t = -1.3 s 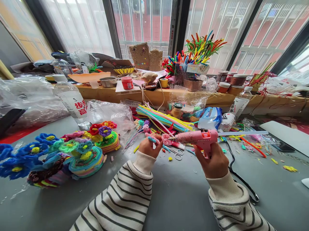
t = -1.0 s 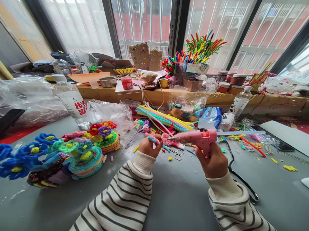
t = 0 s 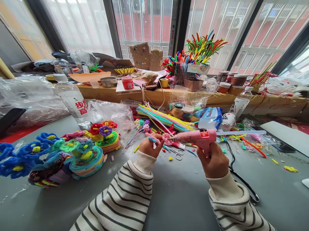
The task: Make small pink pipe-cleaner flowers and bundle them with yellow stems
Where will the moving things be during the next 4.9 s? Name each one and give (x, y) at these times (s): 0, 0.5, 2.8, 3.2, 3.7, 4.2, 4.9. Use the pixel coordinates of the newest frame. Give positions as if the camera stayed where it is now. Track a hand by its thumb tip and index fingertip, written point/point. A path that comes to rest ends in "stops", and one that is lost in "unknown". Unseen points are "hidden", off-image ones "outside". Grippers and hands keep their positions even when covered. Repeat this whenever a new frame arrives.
pink hot glue gun: (200, 137) (202, 137) (218, 135) (219, 134) (222, 141) (224, 148) (224, 148)
pink pipe-cleaner flower with stem: (167, 139) (167, 139) (134, 120) (138, 121) (140, 122) (141, 123) (143, 123)
left hand: (163, 140)/(162, 143) (163, 141)/(163, 140) (137, 122)/(137, 123) (141, 123)/(141, 123) (143, 124)/(143, 125) (145, 126)/(145, 127) (144, 125)/(146, 127)
right hand: (199, 146)/(203, 139) (200, 145)/(206, 135) (219, 145)/(213, 140) (220, 146)/(212, 138) unknown

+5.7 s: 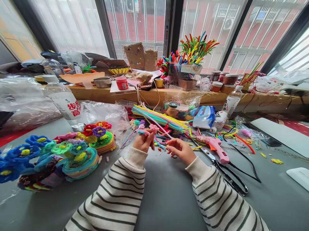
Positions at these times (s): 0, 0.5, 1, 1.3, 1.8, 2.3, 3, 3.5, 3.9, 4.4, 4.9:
pink pipe-cleaner flower with stem: (153, 129) (157, 134) (154, 134) (154, 134) (155, 135) (163, 135) (170, 142) stops
small yellow pipe-cleaner bud: hidden hidden (166, 146) (166, 146) (166, 146) (168, 144) (173, 141) (172, 142) stops
left hand: (155, 133)/(156, 133) (170, 147)/(165, 146) (168, 148)/(166, 147) (169, 149)/(167, 147) (168, 148)/(166, 149) (164, 140)/(163, 141) (168, 147)/(171, 146) (168, 149)/(171, 149) (168, 148)/(171, 147) (168, 149)/(171, 148) (168, 149)/(168, 147)
right hand: (168, 147)/(168, 145) (169, 144)/(168, 146) (172, 142)/(171, 139) (168, 147)/(165, 146) (168, 146)/(166, 146) (177, 138)/(176, 138) (176, 141)/(176, 140) (176, 143)/(175, 142) (174, 144)/(174, 143) stops

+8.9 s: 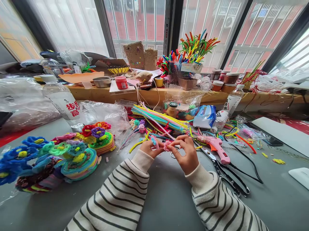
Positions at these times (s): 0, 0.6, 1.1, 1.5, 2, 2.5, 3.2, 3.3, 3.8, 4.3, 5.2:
pink pipe-cleaner flower with stem: (168, 146) (169, 145) (168, 144) (169, 145) (170, 140) (163, 144) (141, 131) (139, 130) (144, 134) (142, 130) (142, 130)
small yellow pipe-cleaner bud: hidden (171, 146) (170, 144) (170, 146) (171, 141) (164, 146) hidden hidden hidden hidden hidden
small red lighter: hidden hidden hidden hidden hidden hidden hidden hidden hidden (175, 143) (167, 146)
left hand: (168, 149)/(167, 149) (169, 151)/(170, 149) (168, 149)/(168, 147) (168, 150)/(169, 149) (164, 144)/(163, 137) (161, 137)/(163, 140) (142, 127)/(141, 127) (141, 126)/(139, 128) (145, 129)/(143, 129) (141, 127)/(139, 128) (138, 125)/(138, 126)
right hand: (171, 146)/(170, 146) (173, 143)/(172, 144) (174, 142)/(173, 145) (173, 145)/(172, 147) (175, 142)/(174, 143) (169, 147)/(168, 144) (172, 145)/(170, 145) (171, 144)/(170, 146) (172, 144)/(171, 141) (171, 145)/(170, 142) (162, 152)/(167, 149)

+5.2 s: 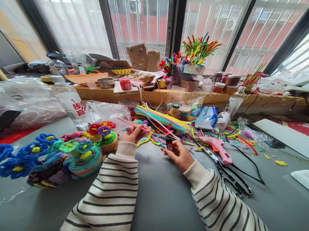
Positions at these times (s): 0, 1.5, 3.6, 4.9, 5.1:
pink pipe-cleaner flower with stem: (145, 130) (143, 128) hidden (130, 125) (130, 125)
small red lighter: (169, 146) (152, 140) (160, 142) (148, 137) (149, 137)
left hand: (142, 125)/(142, 126) (142, 122)/(138, 121) unknown
right hand: (165, 151)/(170, 149) (156, 131)/(146, 142) (160, 131)/(158, 137) (149, 127)/(149, 142) (149, 127)/(149, 142)

